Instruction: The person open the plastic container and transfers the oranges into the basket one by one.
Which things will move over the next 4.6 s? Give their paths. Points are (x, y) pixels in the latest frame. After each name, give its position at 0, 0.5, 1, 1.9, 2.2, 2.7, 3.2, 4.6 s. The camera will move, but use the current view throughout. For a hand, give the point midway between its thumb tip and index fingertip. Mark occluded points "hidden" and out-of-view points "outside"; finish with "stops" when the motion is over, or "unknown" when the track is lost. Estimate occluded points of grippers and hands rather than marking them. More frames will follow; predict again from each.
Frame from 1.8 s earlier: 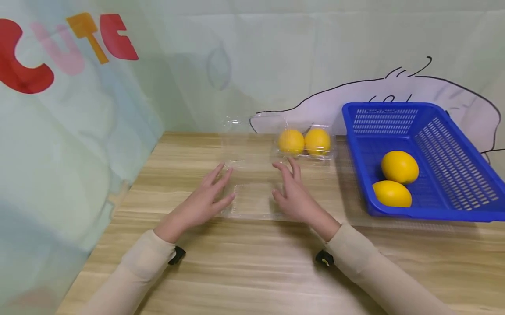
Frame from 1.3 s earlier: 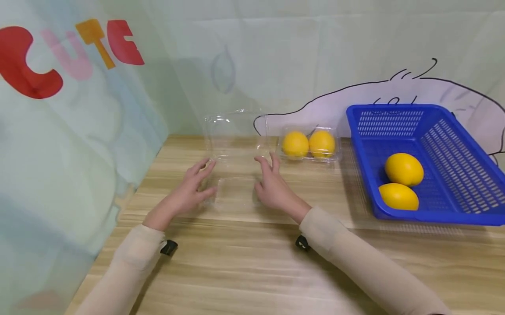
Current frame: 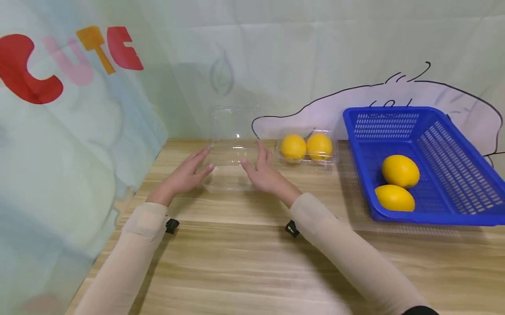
clear plastic clamshell container: (307, 149) (307, 149) (309, 148) (306, 147) (307, 148) (307, 157) (307, 164) (306, 169)
left hand: (204, 156) (235, 153) (283, 153) (293, 151) (293, 152) (293, 163) (294, 172) (278, 201)
right hand: (242, 149) (265, 153) (291, 150) (302, 149) (301, 151) (303, 159) (302, 168) (292, 176)

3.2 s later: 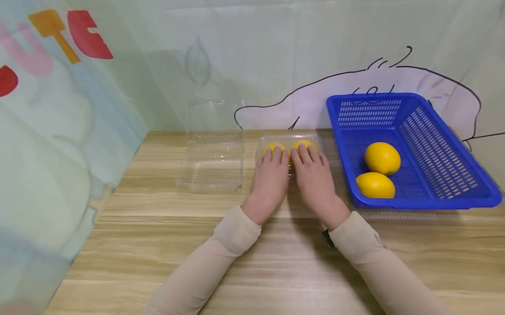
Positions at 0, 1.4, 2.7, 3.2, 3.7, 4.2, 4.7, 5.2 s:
left hand: (277, 164) (261, 194) (255, 180) (256, 185) (262, 177) (274, 165) (272, 166) (277, 166)
right hand: (286, 160) (275, 167) (268, 180) (268, 180) (268, 180) (271, 177) (288, 167) (290, 172)

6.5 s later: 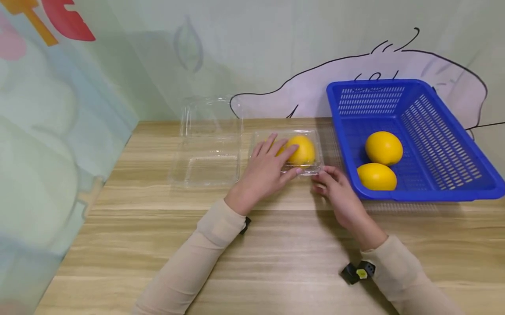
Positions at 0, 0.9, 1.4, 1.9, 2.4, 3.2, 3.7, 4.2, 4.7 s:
clear plastic clamshell container: (286, 152) (287, 152) (287, 150) (285, 134) stops
left hand: (289, 159) (289, 158) (288, 146) (288, 152) (276, 173) (265, 192) stops
right hand: (307, 170) (308, 172) (308, 171) (308, 171) (310, 170) (267, 162) (250, 152) stops

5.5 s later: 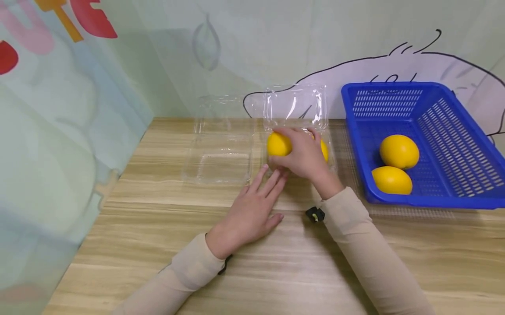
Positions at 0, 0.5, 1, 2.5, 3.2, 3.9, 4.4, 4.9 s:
orange: (282, 146) (291, 139) (311, 143) (438, 160) (431, 178) stops
right hand: (263, 143) (272, 137) (290, 140) (418, 152) (419, 171) (416, 165) (408, 139) (340, 134)

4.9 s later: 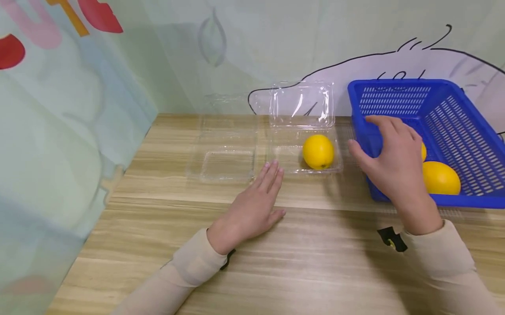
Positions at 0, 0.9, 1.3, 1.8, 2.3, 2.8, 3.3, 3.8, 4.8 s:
orange: (318, 151) (317, 151) (313, 153) (310, 144) (332, 129) (396, 131) (452, 135) (449, 144) (421, 147)
right hand: (347, 132) (295, 147) (292, 148) (290, 139) (314, 124) (378, 119) (438, 120) (440, 131) (419, 139)

